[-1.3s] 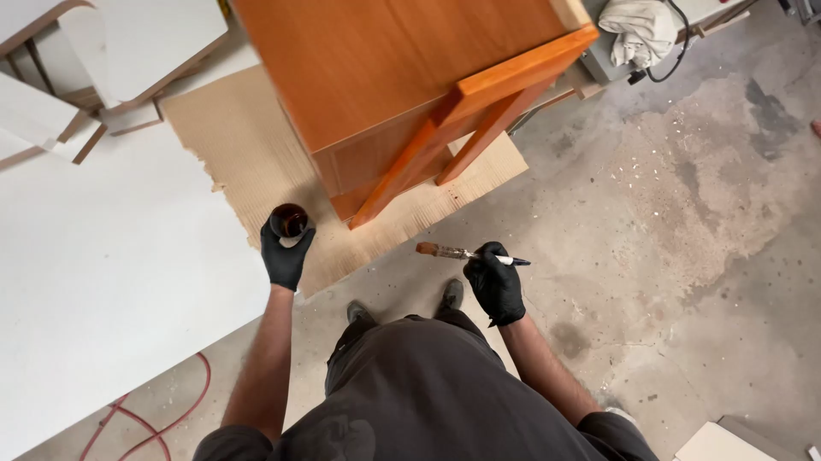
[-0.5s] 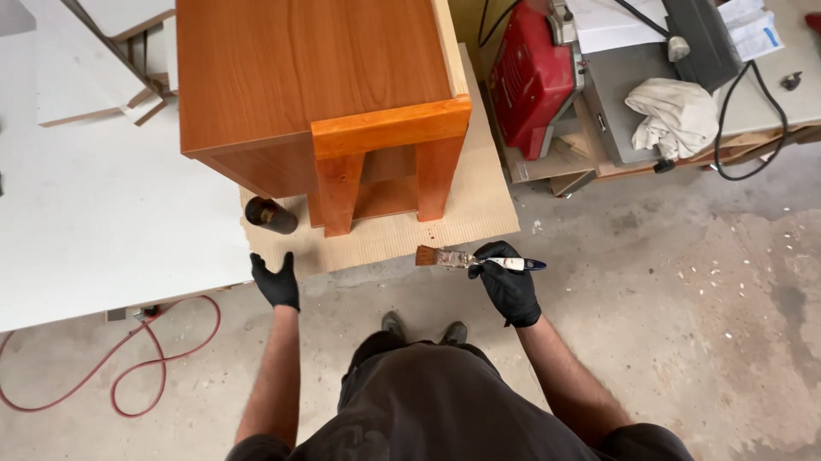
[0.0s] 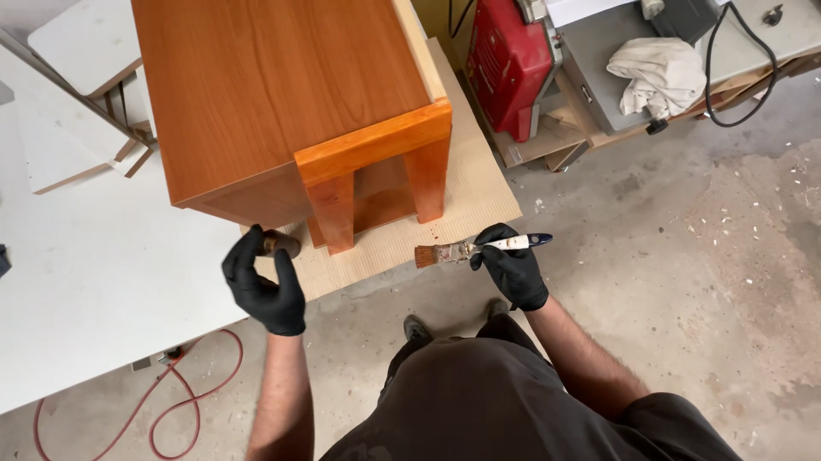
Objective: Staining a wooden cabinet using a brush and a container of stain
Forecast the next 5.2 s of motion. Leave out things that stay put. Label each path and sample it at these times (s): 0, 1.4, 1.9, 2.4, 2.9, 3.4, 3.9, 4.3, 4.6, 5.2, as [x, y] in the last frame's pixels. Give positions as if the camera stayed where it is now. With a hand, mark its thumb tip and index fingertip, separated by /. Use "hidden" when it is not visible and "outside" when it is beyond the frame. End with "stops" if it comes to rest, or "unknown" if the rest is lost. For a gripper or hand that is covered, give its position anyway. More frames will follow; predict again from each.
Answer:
white-handled paintbrush: [480, 247] [469, 102] [488, 134] [469, 57] [504, 124] [500, 144] [483, 124] [491, 138] [495, 137] [491, 143]
left hand: [279, 246]/[252, 233] [333, 72]/[344, 81] [324, 71]/[332, 82] [333, 81]/[339, 85] [334, 79]/[339, 83] [336, 84]/[338, 88] [337, 85]/[338, 87] [334, 86]/[334, 90] stops
right hand: [484, 247]/[481, 238] [472, 102]/[466, 97] [488, 138]/[480, 132] [469, 59]/[465, 50] [502, 127]/[497, 121] [498, 135]/[493, 141] [485, 122]/[478, 122] [493, 136]/[486, 133] [499, 135]/[492, 133] [493, 142]/[483, 138]

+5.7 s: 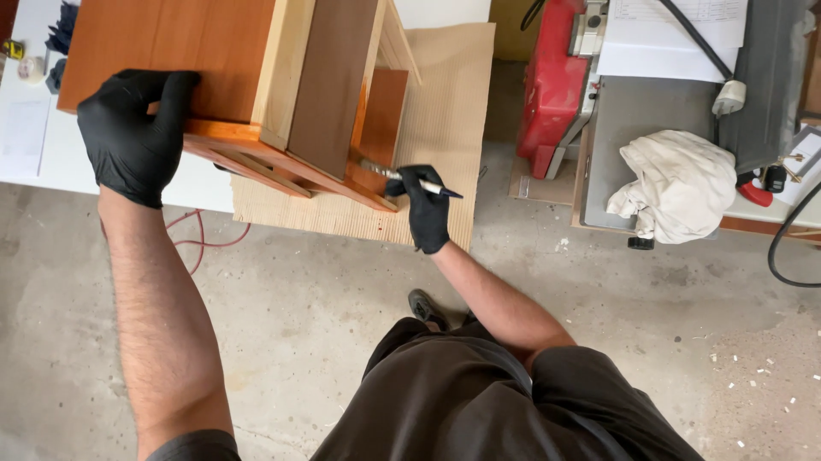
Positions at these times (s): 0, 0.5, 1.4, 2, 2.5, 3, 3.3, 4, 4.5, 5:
white-handled paintbrush: [404, 178] [430, 52] [423, 48] [426, 88] outside outside outside outside [409, 154] [409, 134]
left hand: [184, 73]/[180, 88] [185, 87]/[189, 89] [179, 78]/[191, 84] [180, 83]/[193, 86] [185, 80]/[189, 93] [181, 85]/[192, 86] [181, 84]/[190, 86] [184, 85]/[185, 102] [188, 79]/[189, 105] [186, 80]/[180, 125]
right hand: [406, 173]/[400, 172] [430, 41]/[427, 50] [423, 36]/[419, 45] [432, 80]/[426, 85] outside outside outside outside [406, 149]/[405, 156] [409, 130]/[405, 131]

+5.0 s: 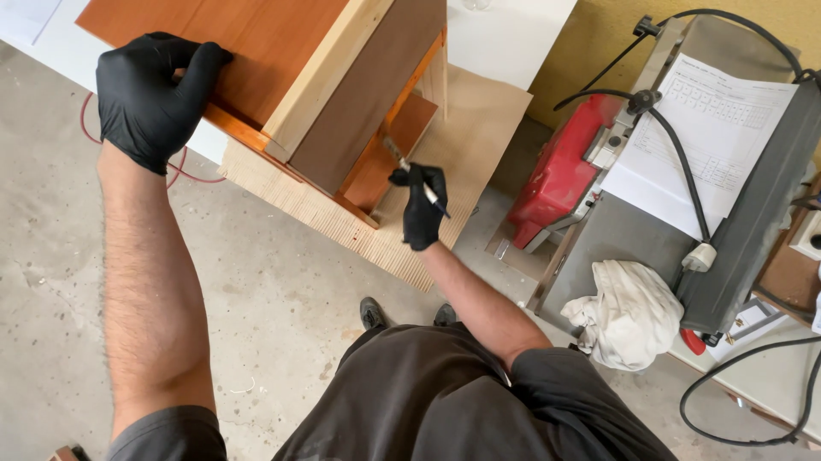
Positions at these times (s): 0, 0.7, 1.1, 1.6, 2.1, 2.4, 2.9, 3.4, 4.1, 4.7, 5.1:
white-handled paintbrush: [412, 173] [378, 246] [371, 242] [360, 237] [371, 250] [356, 238] [359, 242] [355, 230] [353, 236] [369, 243] [403, 219]
left hand: [214, 49]/[191, 88] [219, 46]/[179, 93] [227, 51]/[206, 92] [228, 53]/[218, 83] [230, 55]/[228, 81] [230, 54]/[231, 78] [235, 52]/[234, 64] [237, 50]/[230, 70] [231, 48]/[226, 77] [233, 49]/[229, 69] [231, 50]/[232, 72]
right hand: [413, 170]/[409, 169] [376, 242]/[375, 239] [362, 246]/[361, 233] [352, 242]/[348, 229] [362, 249]/[360, 245] [348, 244]/[342, 236] [349, 248]/[345, 240] [341, 230]/[340, 225] [344, 239]/[345, 240] [359, 240]/[367, 245] [400, 230]/[400, 213]

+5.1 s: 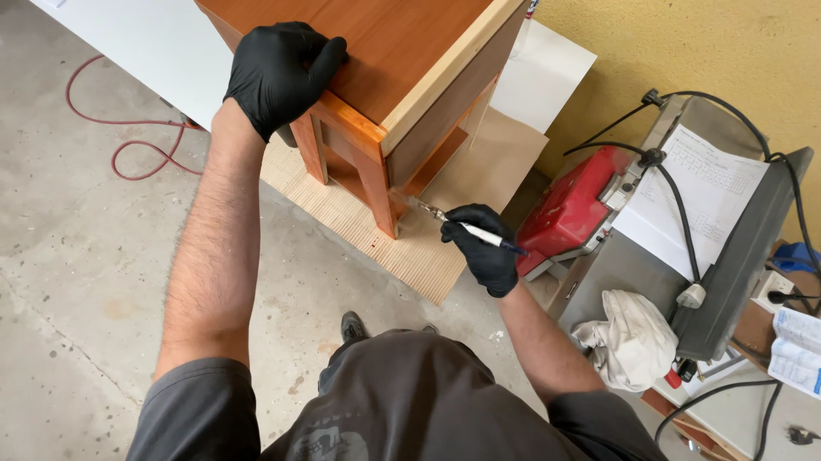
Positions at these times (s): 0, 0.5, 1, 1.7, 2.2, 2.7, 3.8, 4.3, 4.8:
white-handled paintbrush: [452, 222] [505, 142] [458, 212] [407, 239] [483, 160] [435, 218] [402, 240] [414, 239] [427, 223]
left hand: [338, 42]/[326, 62] [332, 41]/[333, 60] [324, 39]/[329, 55] stops
right hand: [447, 231]/[450, 216] [513, 140]/[507, 139] [453, 208]/[454, 202] [400, 236]/[402, 232] [482, 157]/[479, 150] [425, 220]/[422, 212] [393, 240]/[397, 231] [408, 241]/[411, 237] [420, 224]/[422, 224]

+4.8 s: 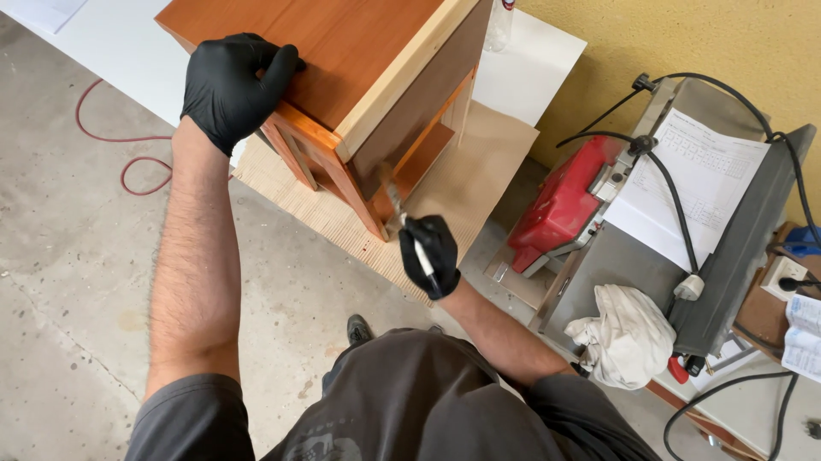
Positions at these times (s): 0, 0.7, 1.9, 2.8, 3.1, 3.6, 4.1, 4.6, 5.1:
white-handled paintbrush: [409, 227] [379, 239] [378, 228] [382, 233] [376, 217] [380, 231] [417, 219] [441, 155] [438, 178]
right hand: [402, 229]/[404, 228] [368, 239]/[372, 229] [368, 226]/[371, 217] [374, 234]/[376, 223] [364, 216]/[368, 207] [372, 235]/[373, 225] [407, 220]/[406, 214] [431, 157]/[433, 154] [429, 181]/[429, 172]

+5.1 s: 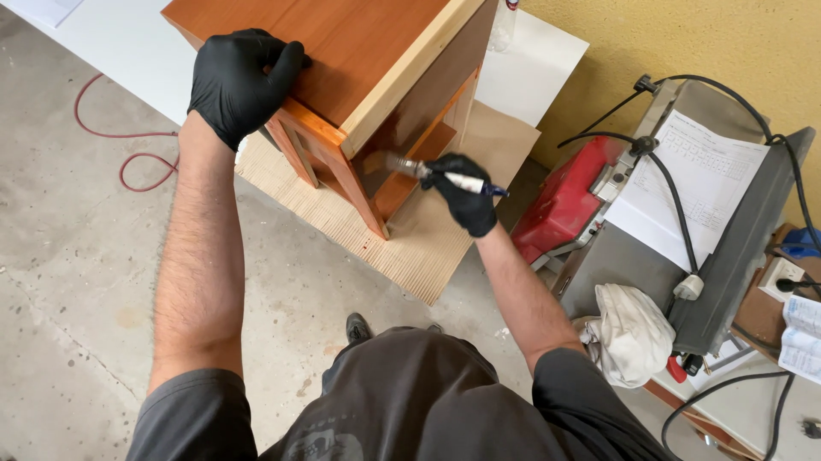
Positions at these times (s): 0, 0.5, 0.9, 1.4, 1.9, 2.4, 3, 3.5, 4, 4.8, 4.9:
white-handled paintbrush: [439, 175] [403, 218] [465, 145] [417, 222] [463, 159] [454, 165] [438, 174] [395, 233] [326, 251] [243, 203] [235, 201]
small dark cup of stain: hidden hidden hidden hidden hidden hidden hidden hidden [245, 121] [263, 143] [255, 159]
left hand: [295, 48]/[302, 64] [291, 46]/[295, 66] [297, 50]/[278, 80] [292, 48]/[292, 69] [294, 46]/[283, 74] [293, 48]/[297, 66] [299, 51]/[290, 72] [299, 51]/[292, 71] [203, 134]/[180, 112] [265, 154]/[258, 123] [255, 173]/[248, 137]
right hand: [429, 179]/[429, 170] [392, 219]/[394, 209] [456, 143]/[455, 144] [411, 231]/[411, 222] [456, 154]/[450, 155] [444, 165]/[444, 159] [430, 174]/[427, 171] [377, 225]/[377, 219] [319, 257]/[318, 247] [238, 204]/[242, 196] [229, 202]/[235, 196]

